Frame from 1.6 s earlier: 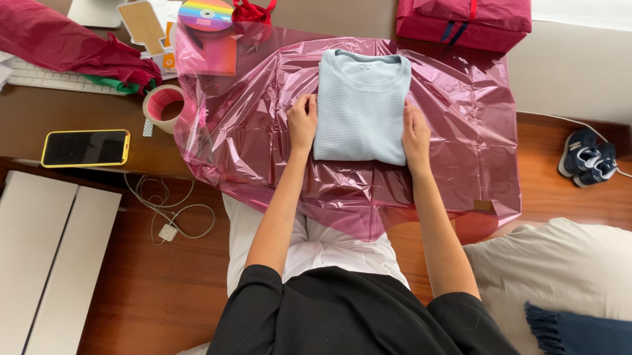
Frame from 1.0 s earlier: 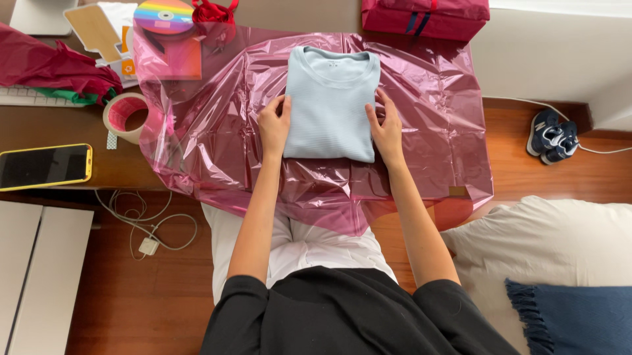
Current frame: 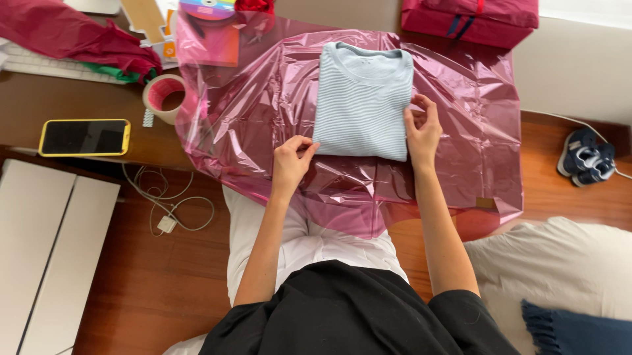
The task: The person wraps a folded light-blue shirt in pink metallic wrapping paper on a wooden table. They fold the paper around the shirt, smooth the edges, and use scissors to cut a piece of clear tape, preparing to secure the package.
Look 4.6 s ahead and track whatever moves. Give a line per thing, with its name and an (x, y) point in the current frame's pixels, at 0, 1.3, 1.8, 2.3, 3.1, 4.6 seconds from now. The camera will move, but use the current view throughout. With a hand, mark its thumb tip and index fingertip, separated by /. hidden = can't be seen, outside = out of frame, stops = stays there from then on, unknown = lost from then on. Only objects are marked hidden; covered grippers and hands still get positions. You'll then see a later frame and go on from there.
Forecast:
pink translucent wrapping sheet: (354, 166) (356, 168) (361, 171) (346, 175) (349, 159) (393, 124)
left hand: (317, 145)/(312, 144) (198, 145)/(192, 147) (205, 142)/(206, 138) (234, 150)/(231, 142) (207, 115)/(198, 107) (208, 116)/(195, 99)
right hand: (406, 108)/(416, 95) (359, 134)/(364, 113) (389, 120)/(392, 114) (349, 120)/(350, 113) (225, 114)/(232, 111) (336, 73)/(331, 65)

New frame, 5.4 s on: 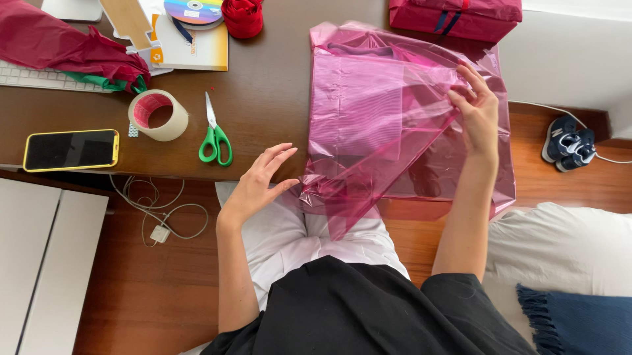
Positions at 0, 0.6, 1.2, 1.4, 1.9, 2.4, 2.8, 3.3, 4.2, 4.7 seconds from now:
folded light-blue shirt: (357, 105) (357, 105) (357, 105) (357, 105) (357, 105) (357, 105) (357, 105) (357, 105) (358, 106) (335, 91)
pink translucent wrapping sheet: (405, 128) (405, 130) (408, 128) (406, 129) (407, 126) (407, 129) (406, 128) (407, 130) (406, 127) (394, 110)
left hand: (298, 183)/(294, 149) (312, 185)/(310, 161) (291, 207)/(287, 188) (291, 216)/(287, 198) (282, 189)/(281, 175) (295, 184)/(288, 160) (298, 170)/(295, 162) (298, 171)/(298, 166) (328, 74)/(322, 65) (306, 52)/(293, 27)
right hand: (450, 96)/(459, 67) (431, 126)/(443, 101) (437, 138)/(445, 124) (438, 129)/(445, 117) (435, 186)/(432, 158) (424, 215)/(414, 199) (420, 200)/(412, 191) (439, 212)/(429, 205) (420, 86)/(422, 75) (408, 53)/(419, 40)

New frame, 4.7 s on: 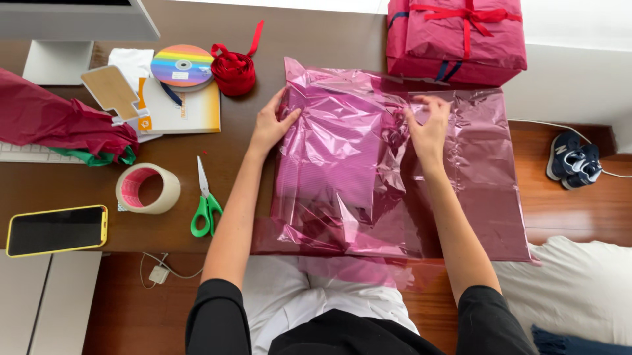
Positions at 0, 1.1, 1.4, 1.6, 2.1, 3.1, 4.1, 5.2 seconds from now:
pink translucent wrapping sheet: (393, 168) (388, 156) (388, 156) (394, 155) (399, 166) (398, 214) (393, 180) (378, 167)
left hand: (299, 111)/(285, 85) (304, 105)/(287, 83) (303, 105)/(286, 83) (303, 107)/(285, 85) (300, 113)/(282, 88) (239, 232)/(223, 217) (355, 200)/(358, 175) (376, 203)/(380, 175)
right hand: (403, 109)/(414, 97) (295, 44)/(298, 40) (301, 107)/(302, 84) (317, 135)/(325, 104) (330, 138)/(342, 106) (514, 268)/(540, 267) (415, 227)/(418, 209) (514, 227)/(483, 224)

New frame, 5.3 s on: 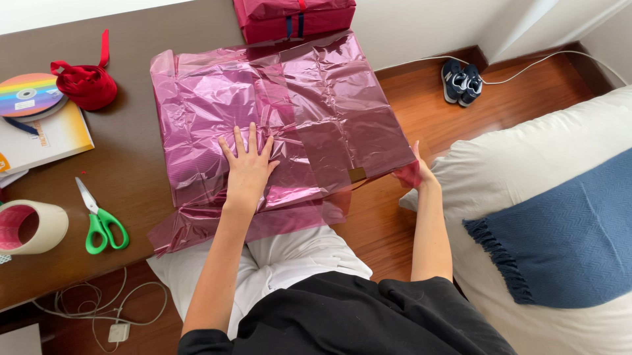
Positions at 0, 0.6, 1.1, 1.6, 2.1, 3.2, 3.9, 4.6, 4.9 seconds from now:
folded light-blue shirt: (211, 125) (211, 125) (211, 125) (211, 125) (206, 134) (214, 117) (215, 112) stops
pink translucent wrapping sheet: (276, 130) (279, 132) (283, 132) (275, 132) (274, 136) (282, 123) (286, 119) stops
left hand: (277, 161)/(270, 134) (278, 162)/(270, 135) (278, 161)/(269, 135) (205, 142)/(179, 114) (158, 163)/(159, 143) (209, 36)/(205, 31) (230, 24)/(214, 38) (227, 33)/(234, 11) (235, 37)/(234, 15)
right hand: (417, 142)/(394, 145) (403, 140)/(395, 144) (415, 128)/(414, 124) (260, 129)/(272, 106) (230, 109)/(231, 111) (229, 80)/(228, 87) (226, 79)/(226, 82) (227, 74)/(223, 81) (221, 75)/(221, 77)

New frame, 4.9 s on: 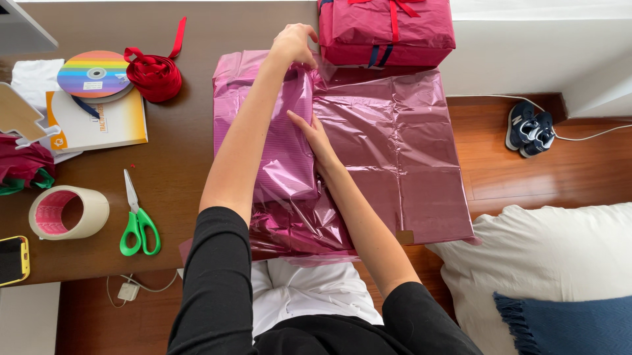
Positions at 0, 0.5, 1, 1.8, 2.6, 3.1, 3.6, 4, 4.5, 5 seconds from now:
folded light-blue shirt: (276, 141) (278, 140) (274, 141) (273, 141) (276, 140) (261, 141) (259, 152) stops
pink translucent wrapping sheet: (341, 156) (339, 154) (339, 155) (337, 156) (338, 156) (332, 153) (334, 171) (320, 180) (321, 191) (322, 189)
left hand: (309, 62)/(314, 39) (298, 16)/(296, 10) (282, 59)/(287, 55) (316, 56)/(303, 49) (300, 19)/(295, 12) (252, 140)/(244, 107) (190, 262)/(179, 246) (202, 267)/(193, 258) (180, 290)/(173, 287) (206, 292)/(200, 291)
right hand: (292, 114)/(289, 109) (291, 116)/(287, 115) (291, 119)/(287, 119) (289, 118)/(286, 118) (290, 118)/(286, 119) (292, 113)/(289, 114) (323, 158)/(329, 145) (314, 239)/(321, 207) (329, 262)/(330, 238) (327, 279)/(322, 259)

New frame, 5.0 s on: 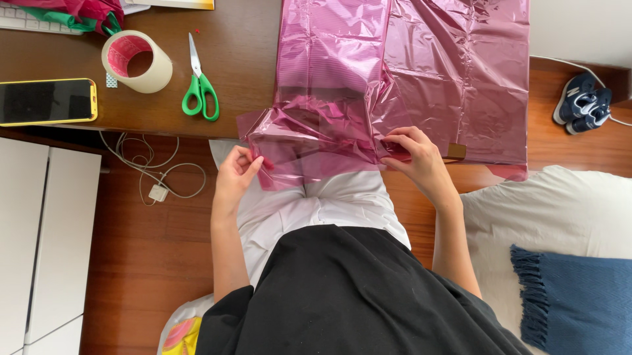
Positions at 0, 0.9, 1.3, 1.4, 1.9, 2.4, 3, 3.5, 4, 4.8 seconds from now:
pink translucent wrapping sheet: (393, 79) (403, 71) (388, 75) (392, 75) (434, 71) (332, 61) (303, 65) (306, 55) (310, 61) (325, 43)
left hand: (260, 160)/(254, 159) (286, 140)/(283, 125) (317, 137)/(321, 123) (319, 139)/(323, 125) (318, 140)/(324, 126) (244, 103)/(234, 68) (178, 98)/(198, 76) (213, 87)/(208, 58) (233, 15)/outside outside
right hand: (384, 160)/(384, 139) (540, 144)/(507, 144) (530, 155)/(521, 151) (563, 147)/(557, 144) outside (224, 49)/(207, 7) (208, 111)/(192, 71) (328, 55)/(317, 41) outside outside

